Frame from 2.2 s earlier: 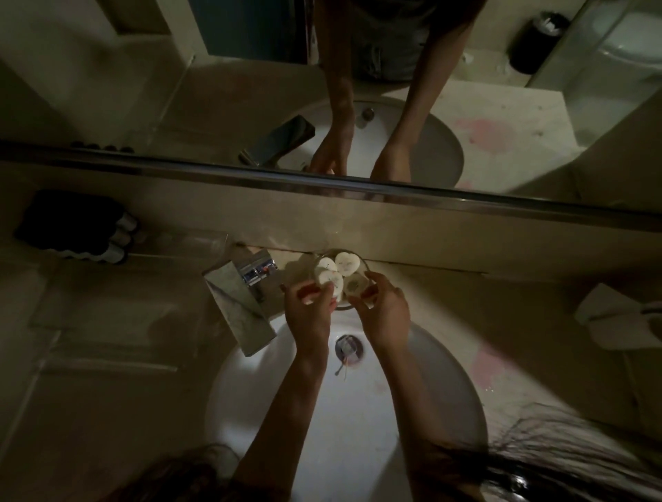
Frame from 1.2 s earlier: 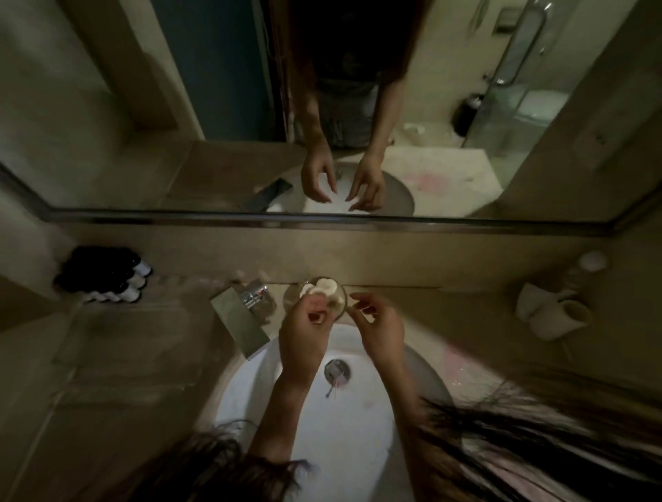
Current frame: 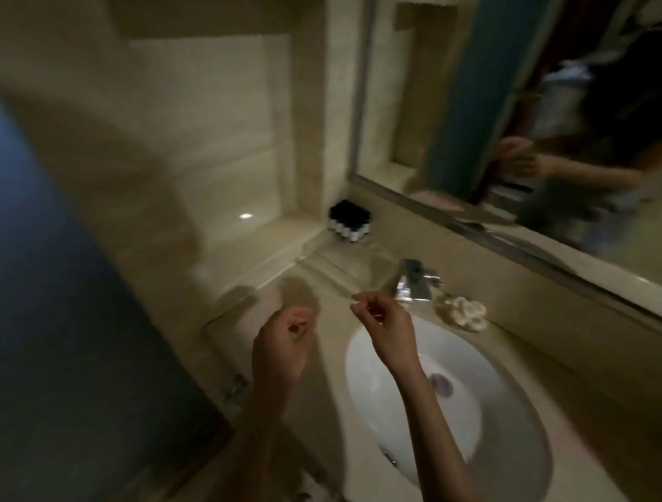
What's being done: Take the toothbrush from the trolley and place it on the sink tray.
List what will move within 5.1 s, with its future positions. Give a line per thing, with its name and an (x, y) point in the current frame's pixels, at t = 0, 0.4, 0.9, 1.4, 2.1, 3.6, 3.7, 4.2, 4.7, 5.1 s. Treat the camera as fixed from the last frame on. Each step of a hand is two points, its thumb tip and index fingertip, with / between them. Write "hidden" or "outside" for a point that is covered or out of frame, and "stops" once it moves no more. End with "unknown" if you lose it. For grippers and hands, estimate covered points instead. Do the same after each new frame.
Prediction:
left hand: (317, 320)/(313, 315) outside unknown
right hand: (353, 305)/(352, 301) outside/(93, 501) unknown

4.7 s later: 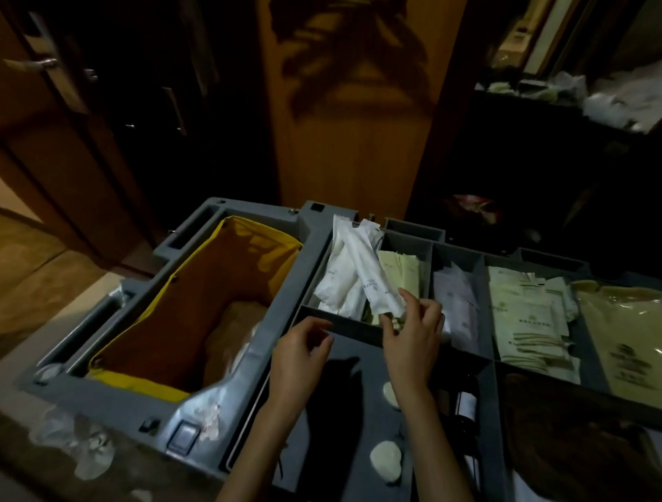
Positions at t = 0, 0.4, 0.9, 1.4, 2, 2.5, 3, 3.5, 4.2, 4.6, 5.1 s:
toothbrush in long white packet: (371, 271) (372, 271) (379, 275) (352, 282) (305, 245) (316, 258) (320, 272) (378, 337) (365, 318) (404, 356) outside
toothbrush in long white packet: hidden (336, 259) (336, 259) (336, 259) (336, 259) (348, 266) (374, 291) (383, 358) (372, 339) (423, 379) outside
left hand: (331, 338)/(333, 328) (335, 310)/(341, 300) (339, 312)/(346, 277) (331, 286)/(333, 264) (309, 266)/(306, 264) (317, 273)/(317, 275) (323, 278)/(326, 284) (379, 351)/(393, 350) (372, 349)/(379, 339) (410, 393)/(411, 396) outside
right hand: (384, 319)/(399, 294) (387, 312)/(389, 292) (389, 303)/(395, 297) (370, 282)/(371, 278) (366, 282)/(380, 279) (367, 283)/(374, 282) (427, 269)/(430, 265) (420, 295)/(422, 298) (380, 336)/(374, 335) (422, 394)/(422, 385) outside

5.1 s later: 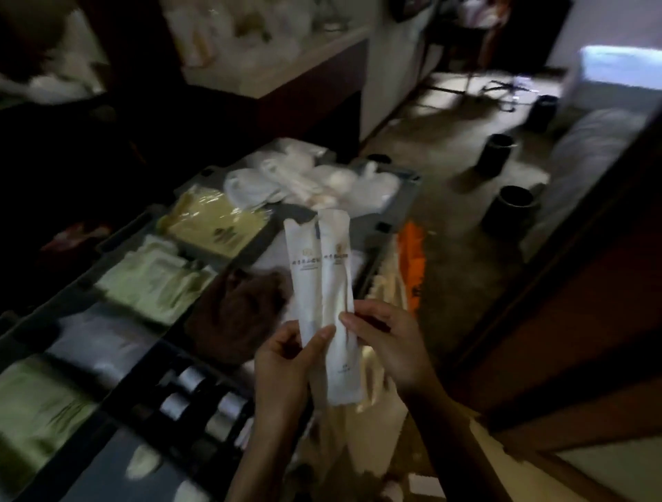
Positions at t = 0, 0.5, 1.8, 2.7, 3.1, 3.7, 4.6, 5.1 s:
toothbrush in long white packet: (308, 305) (646, 343) hidden hidden hidden hidden hidden hidden
toothbrush in long white packet: (338, 306) outside hidden hidden hidden hidden hidden hidden
left hand: (332, 329)/(330, 328) outside unknown
right hand: (342, 315)/(339, 310) outside unknown

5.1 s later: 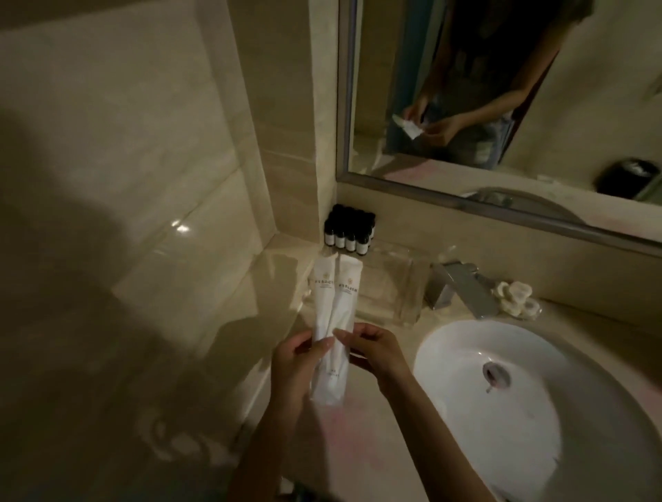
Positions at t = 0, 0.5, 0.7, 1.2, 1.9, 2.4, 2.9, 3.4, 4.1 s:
toothbrush in long white packet: (323, 324) (268, 271) (263, 278) (258, 288) stops
toothbrush in long white packet: (341, 327) (285, 273) (281, 278) (277, 290) stops
clear acrylic tray drawer: (372, 290) (372, 290) (372, 290) (372, 290) (364, 289) (355, 304) (347, 325) (346, 329) (349, 308)
left hand: (331, 342)/(327, 333) (272, 283)/(264, 274) (267, 286)/(260, 280) (320, 300)/(323, 279) (345, 316)/(357, 305) (333, 329)/(349, 317) (320, 359)/(335, 344) (288, 372)/(304, 350) (293, 358)/(301, 333)
right hand: (336, 333)/(339, 339) (272, 290)/(276, 288) (273, 289)/(287, 278) (338, 283)/(345, 282) (378, 325)/(377, 322) (370, 343)/(369, 330) (362, 370)/(357, 357) (361, 376)/(355, 363) (368, 351)/(364, 339)

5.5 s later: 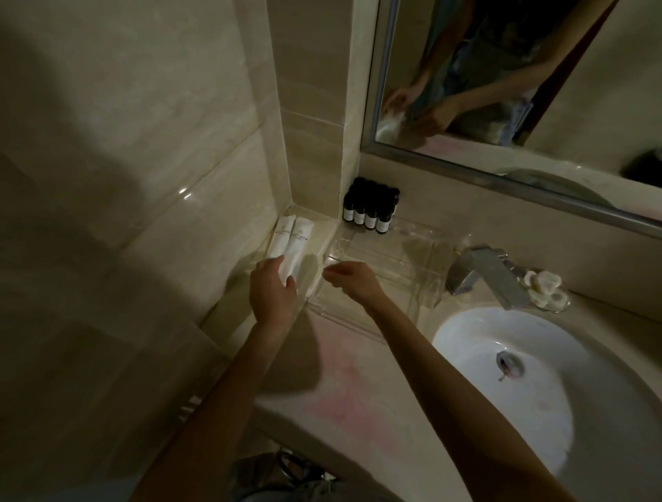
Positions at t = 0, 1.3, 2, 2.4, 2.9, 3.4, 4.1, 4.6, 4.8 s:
toothbrush in long white packet: (272, 256) (272, 256) (272, 256) (272, 256) (281, 263) (345, 281) (376, 281) (380, 268) (382, 267)
toothbrush in long white packet: (291, 259) (374, 292) (381, 269) (384, 270) (384, 270) (384, 270) (384, 270) hidden hidden
left hand: (292, 274)/(282, 256) (370, 300)/(374, 300) (357, 274)/(359, 273) (335, 271)/(340, 271) (281, 262)/(271, 262) (353, 287)/(351, 288) (363, 284)/(369, 280) (370, 270)/(374, 268) (369, 270)/(370, 267)
right hand: (324, 273)/(325, 272) (404, 319)/(400, 298) (385, 299)/(396, 276) (377, 305)/(373, 293) (335, 297)/(329, 292) (372, 303)/(377, 296) (415, 297)/(411, 290) (390, 314)/(391, 286) (386, 304)/(395, 281)

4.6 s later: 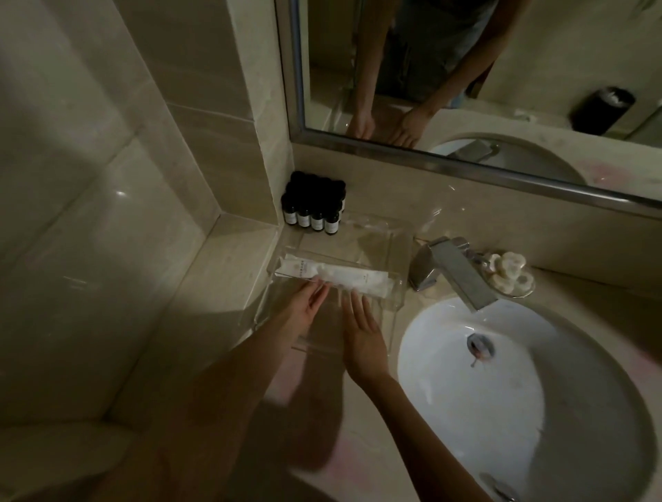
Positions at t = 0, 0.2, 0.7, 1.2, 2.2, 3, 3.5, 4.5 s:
left hand: (321, 280)/(326, 279) (321, 280)/(322, 277) (300, 276)/(302, 270) (302, 269)/(307, 272) (306, 292)/(309, 289) outside/(214, 492) unknown
right hand: (349, 328)/(348, 296) (343, 320)/(351, 289) (340, 325)/(352, 295) (346, 321)/(358, 292) (341, 319)/(362, 289) (277, 451)/(262, 435) unknown

